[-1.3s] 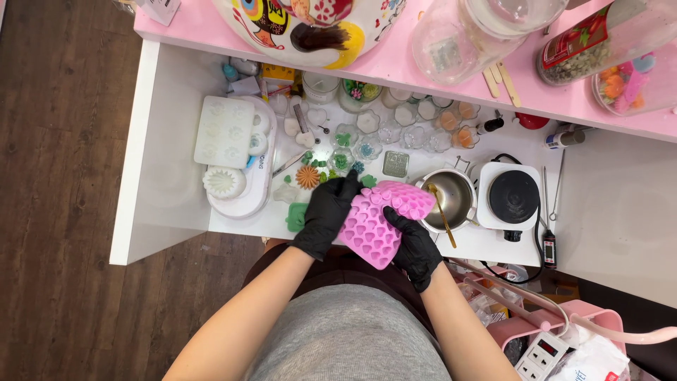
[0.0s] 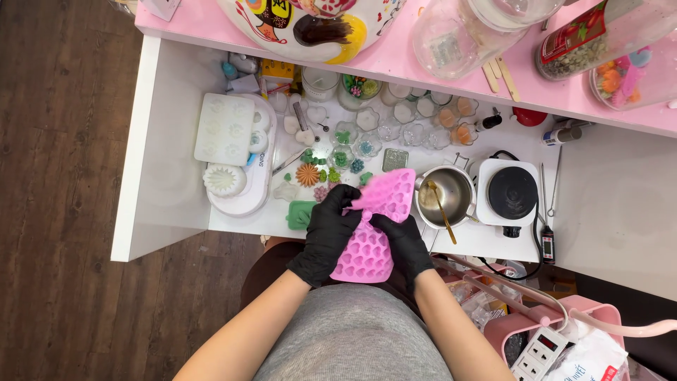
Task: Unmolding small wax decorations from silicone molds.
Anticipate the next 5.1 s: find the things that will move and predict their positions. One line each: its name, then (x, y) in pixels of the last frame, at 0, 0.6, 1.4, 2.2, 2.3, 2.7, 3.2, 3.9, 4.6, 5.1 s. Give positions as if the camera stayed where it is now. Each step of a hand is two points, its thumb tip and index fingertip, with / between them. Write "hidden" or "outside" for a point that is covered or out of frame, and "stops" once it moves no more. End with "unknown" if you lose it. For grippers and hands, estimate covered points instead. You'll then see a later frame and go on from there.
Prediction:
pink silicone heart mold: (372, 225) (363, 228) (358, 216) (363, 214) (363, 212) (364, 219) (378, 215) (368, 211) (377, 210) (359, 226)
left hand: (361, 213)/(360, 197) (354, 215)/(347, 191) (348, 210)/(347, 197) (358, 218)/(361, 203) (359, 217)/(362, 199) (360, 219)/(356, 192) (358, 223)/(370, 202) (344, 209)/(347, 198) (352, 213)/(361, 203) (349, 214)/(345, 199)
right hand: (374, 219)/(374, 210) (374, 230)/(373, 215) (393, 214)/(382, 206) (382, 209)/(391, 201) (385, 208)/(392, 194) (387, 218)/(384, 198) (401, 212)/(398, 197) (391, 220)/(389, 201) (398, 212)/(399, 193) (384, 225)/(383, 205)

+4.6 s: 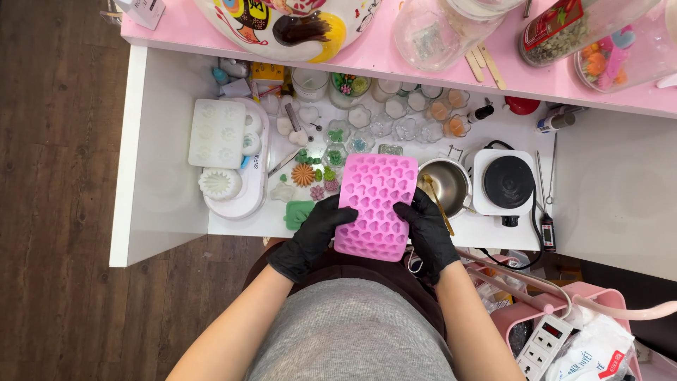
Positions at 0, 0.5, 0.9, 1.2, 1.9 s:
pink silicone heart mold: (376, 206) (359, 223) (374, 198) (423, 116) (412, 116)
left hand: (350, 210)/(359, 200) (349, 212)/(344, 197) (331, 193)/(348, 189) (296, 174)/(336, 181) (382, 188)/(384, 172)
right hand: (396, 207)/(397, 188) (383, 220)/(381, 200) (396, 197)/(397, 181) (422, 128)/(430, 112) (471, 225)/(469, 214)

